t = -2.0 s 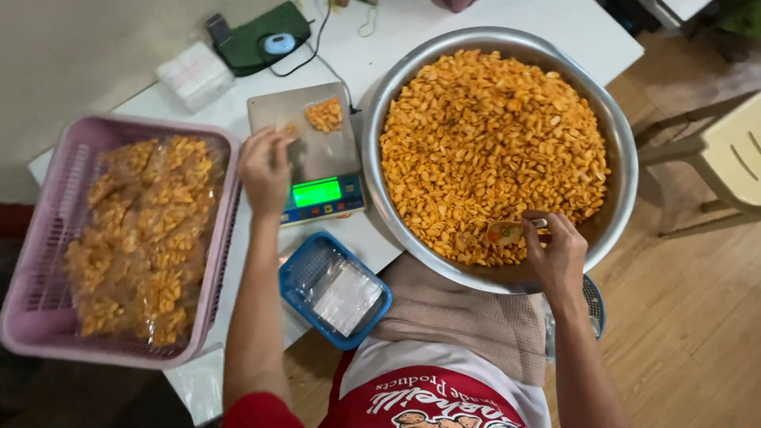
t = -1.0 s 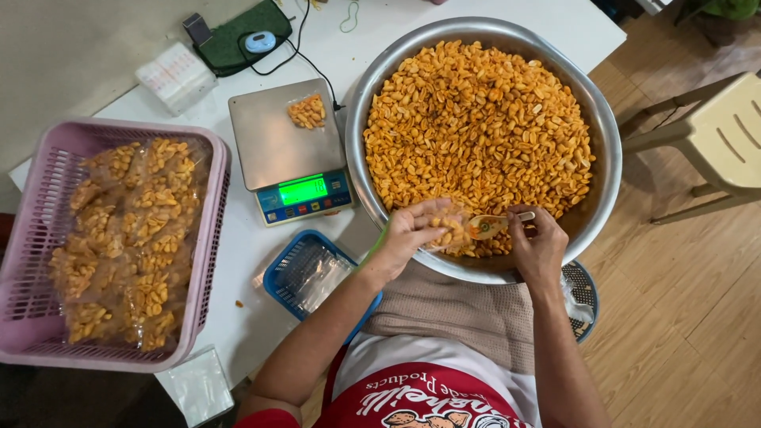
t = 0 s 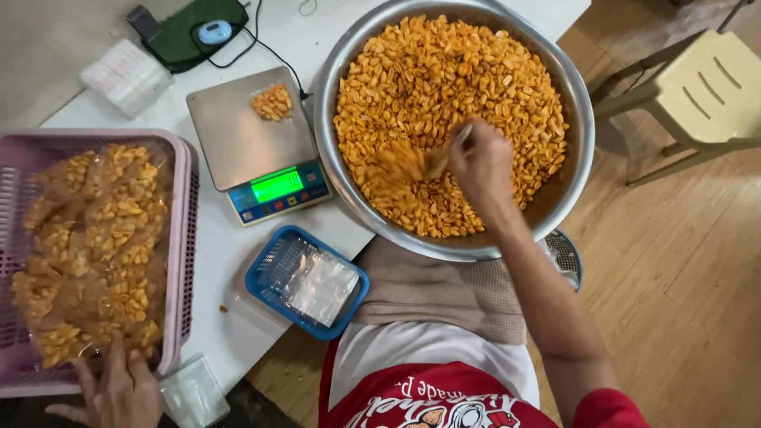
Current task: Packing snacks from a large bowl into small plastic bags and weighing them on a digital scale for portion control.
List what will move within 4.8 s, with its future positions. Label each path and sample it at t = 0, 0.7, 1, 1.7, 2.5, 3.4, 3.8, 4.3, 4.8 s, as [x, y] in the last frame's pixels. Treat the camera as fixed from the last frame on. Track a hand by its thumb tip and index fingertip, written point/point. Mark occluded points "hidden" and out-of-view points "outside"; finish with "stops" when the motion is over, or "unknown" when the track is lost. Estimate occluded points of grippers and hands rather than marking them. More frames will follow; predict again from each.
cream soup spoon: [440, 155] [447, 160] [410, 152] [440, 183] [496, 137] [436, 192] [465, 163] [481, 154] [502, 184]
small clear snack bag: [69, 340] [55, 348] stops
small clear snack bag: [271, 102] [271, 102] [271, 102] [271, 102] [271, 102] [271, 102] [378, 190] [415, 198] [73, 319]
small clear snack bag: hidden hidden [297, 272] [351, 224] [440, 183] [215, 115] [225, 112] stops
left hand: [136, 354]/[120, 333] [327, 278]/[307, 261] [315, 270]/[310, 272] [370, 224]/[363, 225] [434, 185]/[435, 179] [246, 103]/[249, 99] [389, 212]/[373, 159] [421, 219]/[420, 177] [102, 318]/[88, 322]
right hand: [459, 135]/[452, 138] [461, 148]/[459, 140] [416, 142]/[416, 137] [445, 175]/[446, 173] [514, 149]/[508, 144] [447, 184]/[443, 180] [480, 157]/[478, 154] [505, 138]/[508, 135] [522, 178]/[515, 174]

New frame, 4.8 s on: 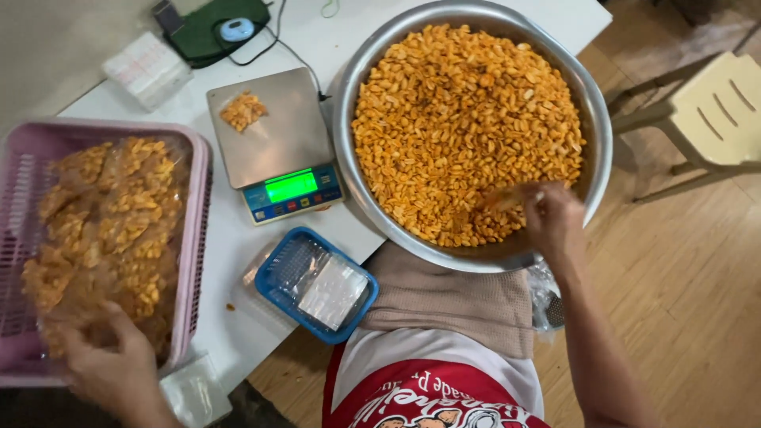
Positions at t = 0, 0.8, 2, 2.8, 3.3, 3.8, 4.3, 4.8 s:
cream soup spoon: [514, 197] [514, 199] [487, 165] [453, 199] [485, 179] [502, 175] [503, 182] [518, 176]
small clear snack bag: [81, 311] [88, 333] stops
small clear snack bag: [243, 111] [243, 111] [243, 111] [244, 113] [330, 175] [433, 203] [338, 231] [102, 316]
small clear snack bag: hidden [298, 266] [443, 190] [290, 113] stops
left hand: [108, 312]/[95, 316] [293, 266]/[299, 270] [442, 212]/[446, 183] [258, 133]/[258, 121] [343, 188]/[319, 150] [430, 232]/[437, 185] [329, 237]/[329, 225] [258, 265]/[227, 254]
right hand: [534, 193]/[526, 188] [519, 186]/[517, 185] [508, 167]/[502, 163] [465, 190]/[462, 186] [510, 170]/[503, 168] [535, 162]/[530, 161] [531, 168]/[530, 169] [550, 168]/[542, 178]

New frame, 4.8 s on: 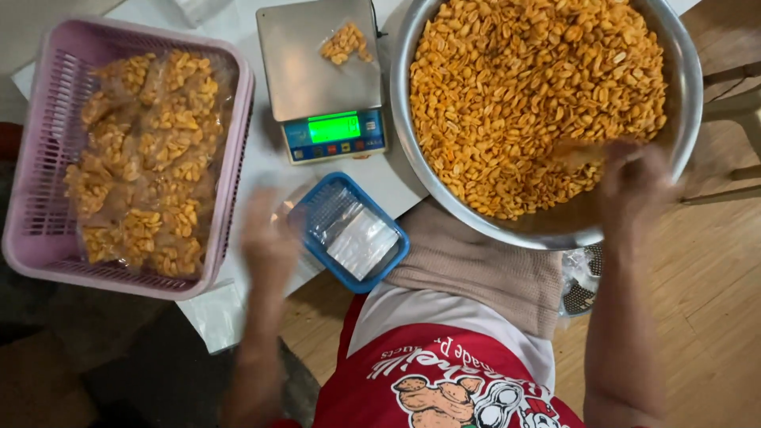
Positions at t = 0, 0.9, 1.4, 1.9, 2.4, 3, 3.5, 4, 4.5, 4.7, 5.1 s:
cream soup spoon: [589, 152] [529, 180] [560, 136] [582, 128] [568, 160] [558, 192] [574, 171] [521, 175] [600, 141] [586, 137] [604, 137]
small clear snack bag: hidden [365, 209] [471, 170] [501, 163] [303, 38] [292, 51] stops
small clear snack bag: hidden hidden hidden hidden hidden hidden hidden [342, 199] [493, 169] [527, 163] [520, 171]
left hand: [296, 205]/[267, 189] [377, 199]/[380, 190] [483, 174]/[479, 152] [502, 179]/[510, 149] [320, 31]/[321, 27] outside [296, 100]/[304, 85] [349, 201]/[343, 183] [501, 171]/[498, 158] [526, 181]/[520, 159] [517, 184]/[526, 157]
right hand: [630, 148]/[616, 158] [523, 182]/[521, 179] [579, 131]/[575, 127] [612, 122]/[610, 118] [595, 151]/[594, 151] [564, 193]/[563, 187] [568, 170]/[569, 167] [519, 174]/[512, 174] [621, 133]/[617, 125] [608, 139]/[603, 134] [643, 128]/[642, 123]

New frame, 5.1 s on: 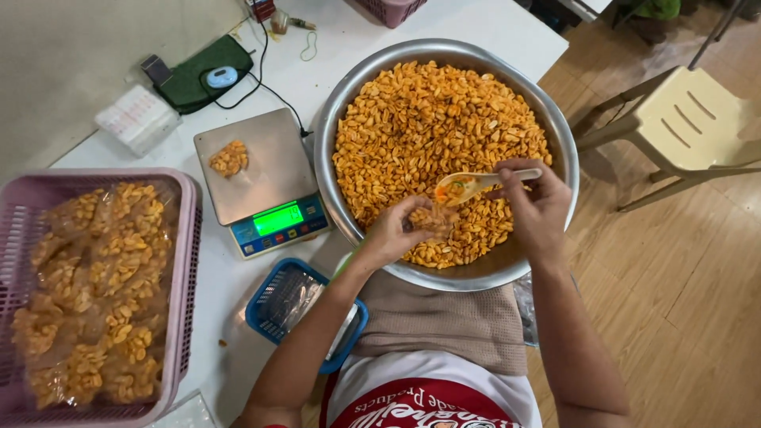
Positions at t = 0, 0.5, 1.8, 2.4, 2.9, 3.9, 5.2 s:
cream soup spoon: [478, 182] [473, 211] [441, 215] [450, 212] [478, 185] [485, 179] [462, 232]
small clear snack bag: [433, 220] [271, 148] [273, 148] [273, 148] [273, 148] [273, 148] [300, 190]
small clear snack bag: hidden hidden [302, 298] [290, 283] [405, 228] [432, 223] [217, 150]
left hand: [436, 231]/[437, 207] [297, 146]/[295, 144] [318, 301]/[311, 303] [295, 283]/[298, 282] [413, 217]/[409, 211] [444, 232]/[438, 199] [290, 171]/[304, 165]
right hand: [502, 170]/[501, 167] [486, 200]/[486, 200] [444, 209]/[441, 205] [459, 204]/[456, 201] [490, 174]/[488, 170] [508, 164]/[506, 159] [475, 220]/[473, 218]

